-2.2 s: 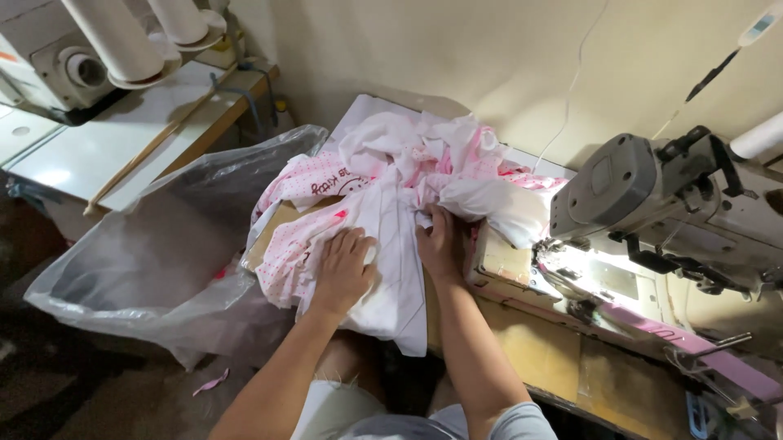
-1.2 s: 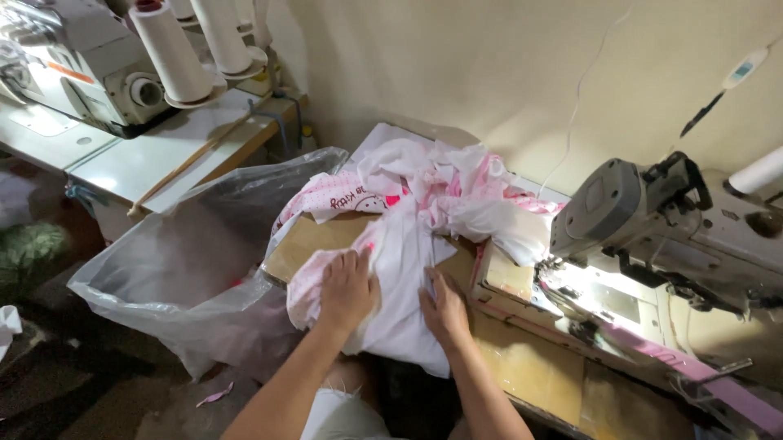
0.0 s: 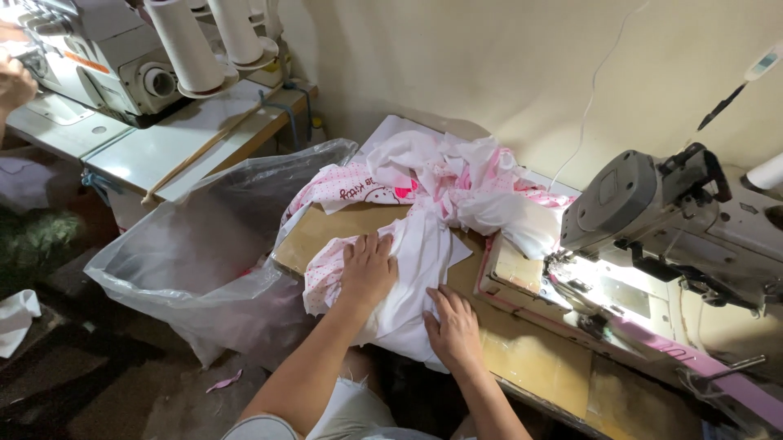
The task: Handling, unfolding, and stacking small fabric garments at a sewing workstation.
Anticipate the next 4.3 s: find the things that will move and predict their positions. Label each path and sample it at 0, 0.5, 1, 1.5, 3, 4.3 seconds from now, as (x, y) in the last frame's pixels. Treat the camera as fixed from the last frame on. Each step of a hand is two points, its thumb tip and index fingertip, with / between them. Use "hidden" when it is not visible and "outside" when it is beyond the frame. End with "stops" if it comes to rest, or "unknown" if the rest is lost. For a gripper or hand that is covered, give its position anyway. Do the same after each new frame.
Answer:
pink dotted Hello Kitty garment: (349, 189) (342, 176) (293, 174) (326, 218) (325, 208) hidden
bunch of white pink-trimmed garments: (440, 163) (440, 163) (440, 163) (440, 163) (440, 161) (226, 201)
left hand: (391, 258)/(389, 238) (364, 213)/(363, 184) (288, 203)/(288, 180) (350, 247)/(344, 210) (433, 187)/(456, 156) (174, 198)/(173, 177)

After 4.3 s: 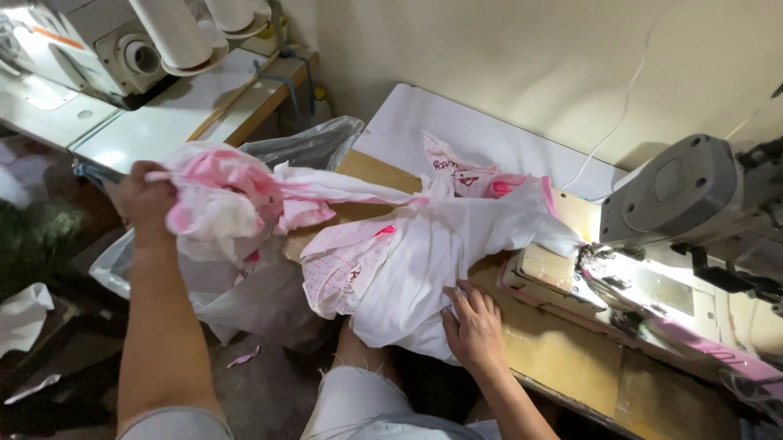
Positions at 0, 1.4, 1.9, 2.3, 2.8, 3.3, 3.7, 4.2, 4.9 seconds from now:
stack of white and pink garments: (389, 279) (389, 279) (385, 270) (377, 266) (372, 258) (396, 287) stops
bunch of white pink-trimmed garments: (226, 196) (300, 208) (330, 178) stops
white garment with pink heart print: hidden hidden hidden hidden (376, 248) (418, 308) (450, 371) (402, 299) (437, 284)
left hand: (171, 192)/(167, 170) (384, 187)/(377, 164) (400, 276)/(413, 252) (391, 274)/(405, 248) (408, 272)/(411, 264) (444, 403)/(438, 383) outside/(408, 434) (379, 225)/(377, 209) (492, 234)/(493, 216)
right hand: (446, 313)/(446, 290) (445, 310)/(446, 288) (458, 208)/(461, 162) (454, 350)/(431, 311) (446, 321)/(442, 303) (446, 292)/(457, 259) (505, 384)/(487, 373) (482, 329)/(484, 333) (513, 344)/(516, 347)

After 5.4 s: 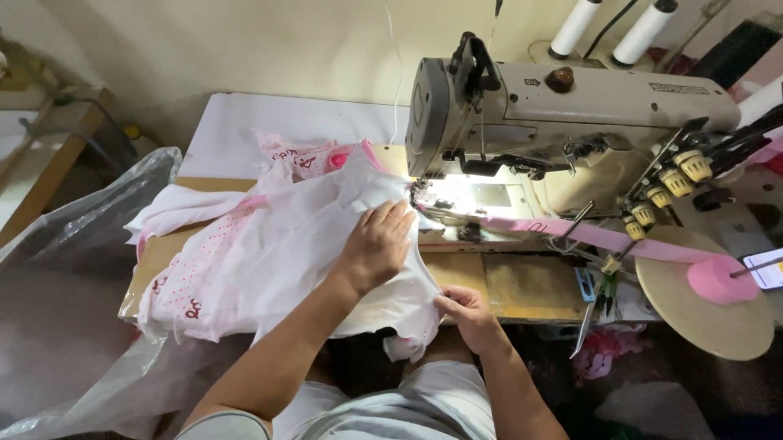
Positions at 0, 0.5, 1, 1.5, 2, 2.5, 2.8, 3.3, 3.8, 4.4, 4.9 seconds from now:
white garment with pink heart print: (324, 251) (330, 246) (378, 210) (385, 243) (391, 244) (381, 244) (361, 226) (356, 181) (342, 165) (380, 245) (271, 249)
left hand: (407, 238)/(413, 214) (371, 264)/(375, 250) (378, 191)/(375, 160) (367, 314)/(375, 316) (365, 310)/(381, 304) (355, 296)/(372, 288) (356, 200)/(357, 198) (396, 201)/(397, 187) (355, 168)/(360, 154) (353, 282)/(346, 280) (339, 273)/(338, 246)
right hand: (430, 296)/(428, 305) (434, 281)/(429, 288) (417, 266)/(419, 273) (450, 306)/(447, 298) (434, 255)/(429, 254) (434, 281)/(426, 282) (429, 263)/(423, 268) (427, 243)/(426, 229) (420, 254)/(417, 233) (474, 301)/(469, 295) (328, 228)/(308, 216)

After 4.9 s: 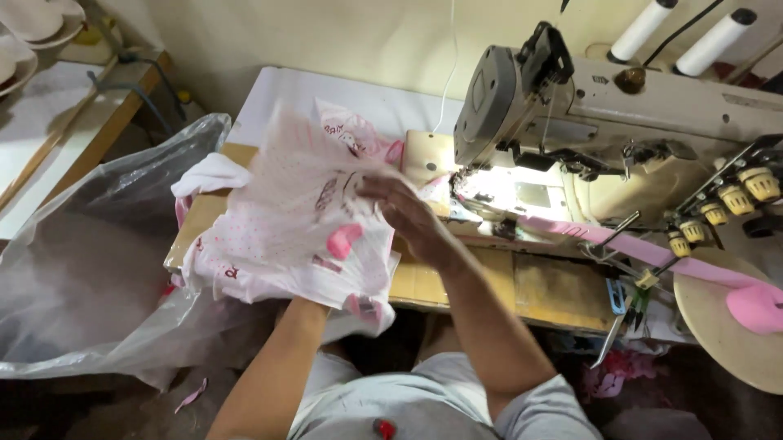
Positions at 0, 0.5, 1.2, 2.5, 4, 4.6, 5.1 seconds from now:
white garment with pink heart print: (318, 226) (342, 236) (390, 241) (392, 243) (388, 173) (375, 152) (375, 152)
left hand: (376, 259)/(377, 233) (379, 239)/(374, 237) (442, 228)/(445, 214) (443, 256)/(447, 222) (399, 213)/(395, 209) (305, 213)/(301, 189) (290, 195)/(293, 198)
right hand: (382, 213)/(362, 198) (390, 291)/(395, 275) (483, 274)/(481, 277) (482, 302)/(475, 300) (467, 253)/(465, 235) (455, 280)/(449, 262) (451, 283)/(444, 268)

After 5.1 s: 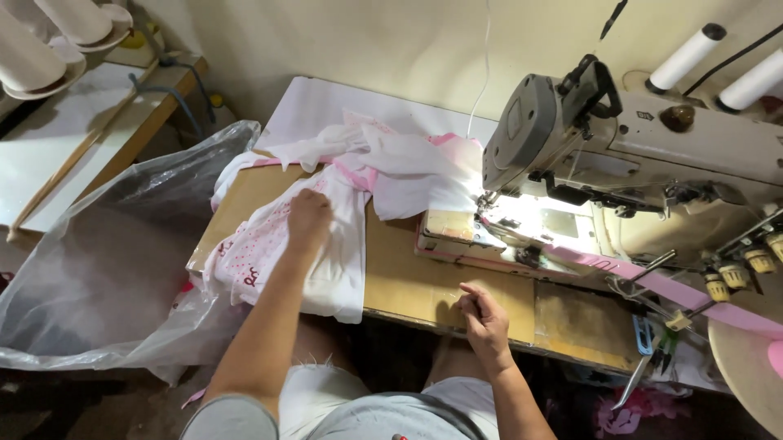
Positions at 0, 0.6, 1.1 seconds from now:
white garment with pink dotted print: (300, 232) (315, 313) (338, 275)
left hand: (311, 204)/(314, 207) (335, 425)/(337, 414) (318, 232)/(326, 227)
right hand: (467, 303)/(461, 287) (364, 363)/(345, 369) (409, 311)/(403, 289)

